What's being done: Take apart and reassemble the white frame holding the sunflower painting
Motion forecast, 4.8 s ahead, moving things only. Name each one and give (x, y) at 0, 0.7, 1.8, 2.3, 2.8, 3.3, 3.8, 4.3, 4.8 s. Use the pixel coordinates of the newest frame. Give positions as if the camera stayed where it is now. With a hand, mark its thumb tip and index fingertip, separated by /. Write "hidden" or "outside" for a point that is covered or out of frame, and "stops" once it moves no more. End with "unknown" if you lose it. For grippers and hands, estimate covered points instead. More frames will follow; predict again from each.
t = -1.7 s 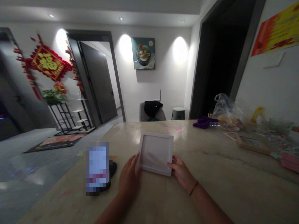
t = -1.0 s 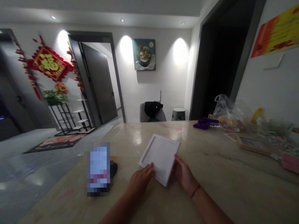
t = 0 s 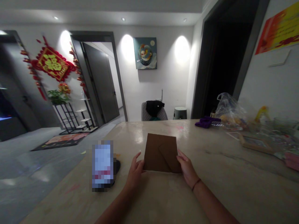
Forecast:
white picture frame: (162, 155) (163, 159) (164, 159) (168, 156) (174, 154) (177, 153) (180, 155) (171, 161) (167, 166)
brown backing board with stand: (162, 153) (162, 158) (163, 158) (162, 157) (154, 156) (148, 155) (148, 155) (145, 152) (153, 155)
sunflower painting sheet: hidden hidden hidden (178, 149) (178, 154) (177, 153) (179, 154) (171, 160) (167, 171)
left hand: (146, 159)/(145, 155) (149, 161)/(151, 169) (150, 163)/(148, 159) (148, 161)/(144, 165) (141, 159)/(139, 162) (134, 158)/(132, 159) (130, 157)/(131, 158) (127, 158)/(130, 158) (136, 157)/(138, 159)
right hand: (176, 156)/(175, 149) (181, 153)/(180, 144) (175, 155)/(178, 149) (183, 152)/(181, 148) (189, 151)/(187, 147) (191, 151)/(189, 148) (195, 151)/(192, 150) (185, 156)/(181, 156) (168, 158)/(168, 154)

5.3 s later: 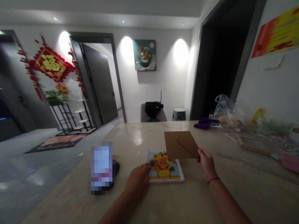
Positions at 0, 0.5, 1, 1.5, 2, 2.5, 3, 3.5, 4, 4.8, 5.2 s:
white picture frame: (164, 166) (145, 166) (148, 161) (152, 163) stops
brown backing board with stand: (181, 145) (182, 151) (177, 155) (180, 157) (183, 157) stops
sunflower painting sheet: (164, 166) (145, 165) (148, 160) (152, 162) (153, 162) (153, 162) (153, 160) (154, 161) (160, 156) (151, 151) (151, 151)
left hand: (146, 177)/(152, 170) (137, 166)/(134, 164) (140, 169)/(137, 161) (144, 171)/(141, 164) (144, 169)/(142, 164) (148, 171)/(144, 164) (147, 171)/(143, 165) (147, 171)/(143, 164) (142, 160)/(140, 157) (143, 160)/(142, 163) (141, 158)/(141, 160)
right hand: (198, 149)/(196, 148) (200, 151)/(197, 150) (193, 154)/(190, 153) (188, 156)/(187, 155) (170, 165)/(169, 162) (159, 178)/(164, 161) (167, 165)/(167, 154) (166, 164)/(166, 160) (170, 158)/(169, 158) (172, 157)/(170, 155) (170, 159)/(170, 157)

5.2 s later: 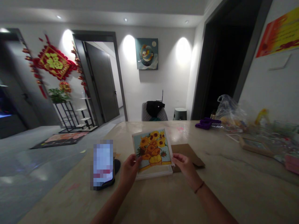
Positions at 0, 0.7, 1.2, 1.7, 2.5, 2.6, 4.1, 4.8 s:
sunflower painting sheet: (152, 149) (154, 151) (154, 155) (158, 152) (155, 148) (150, 157) (155, 163) (156, 163)
left hand: (142, 157)/(142, 159) (145, 159)/(142, 162) (147, 158)/(147, 163) (141, 155)/(147, 161) (145, 158)/(144, 162) (143, 158)/(141, 162) (141, 167)/(138, 163) (138, 167)/(138, 162)
right hand: (171, 158)/(170, 156) (173, 160)/(173, 152) (173, 161)/(166, 158) (178, 160)/(171, 154) (164, 162)/(164, 161) (165, 162)/(165, 156) (171, 166)/(171, 157) (191, 155)/(192, 152)

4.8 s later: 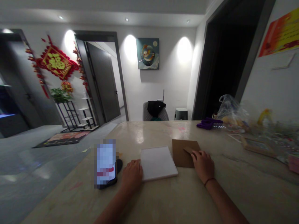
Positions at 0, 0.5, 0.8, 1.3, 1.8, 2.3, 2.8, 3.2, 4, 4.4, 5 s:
white picture frame: (158, 164) (158, 164) (160, 163) (163, 164) (165, 164) (167, 166) (167, 166) (166, 167) (164, 166) (164, 167) (158, 157)
brown backing board with stand: (187, 153) (179, 152) (169, 159) (163, 162) (166, 162) (168, 164) (172, 164) (166, 164) (163, 164) (163, 165) (158, 156)
sunflower painting sheet: (158, 162) (158, 162) (150, 163) hidden hidden hidden (154, 166) hidden hidden hidden hidden
left hand: (140, 167)/(140, 161) (140, 166)/(140, 161) (144, 168)/(144, 162) (148, 169)/(149, 165) (149, 171)/(151, 165) (150, 172)/(153, 160) (151, 171)/(152, 162) (156, 172)/(154, 162) (155, 173)/(151, 162) (160, 177)/(158, 165) (150, 169)/(149, 162)
right hand: (193, 155)/(193, 152) (189, 154)/(188, 152) (177, 160)/(175, 156) (172, 163)/(169, 159) (175, 161)/(171, 158) (177, 166)/(174, 162) (181, 164)/(179, 161) (174, 167)/(171, 163) (167, 170)/(172, 157) (168, 169)/(172, 157) (174, 170)/(173, 161)

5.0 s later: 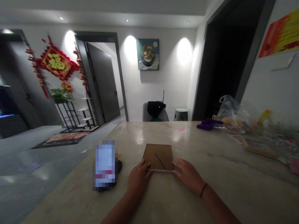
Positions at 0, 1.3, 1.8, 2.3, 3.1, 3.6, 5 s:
white picture frame: (158, 158) (167, 152) (166, 146) (155, 155) (162, 156) stops
brown backing board with stand: (158, 157) (166, 150) (161, 153) (155, 156) hidden hidden hidden
sunflower painting sheet: hidden hidden (165, 149) (155, 155) (161, 156) stops
left hand: (150, 170)/(149, 163) (151, 175)/(156, 167) (149, 161)/(156, 159) unknown
right hand: (174, 171)/(173, 162) (180, 155)/(180, 151) (172, 161)/(171, 155) (167, 174)/(165, 164) (177, 168)/(174, 160) (178, 163)/(176, 159) (188, 149)/(186, 165)

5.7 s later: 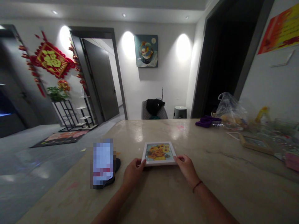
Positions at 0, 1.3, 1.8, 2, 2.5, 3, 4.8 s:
white picture frame: (159, 153) (149, 154) (162, 156) (164, 159) (164, 159) (167, 159) (175, 158)
brown backing board with stand: hidden (151, 151) (162, 155) (164, 158) (164, 159) (167, 157) hidden
left hand: (145, 160)/(144, 162) (150, 158)/(148, 153) unknown
right hand: (174, 157)/(175, 158) (167, 159)/(165, 164) (175, 156)/(174, 147) (179, 152)/(178, 145) (168, 161)/(180, 144) (171, 158)/(183, 146) (184, 155)/(183, 150)

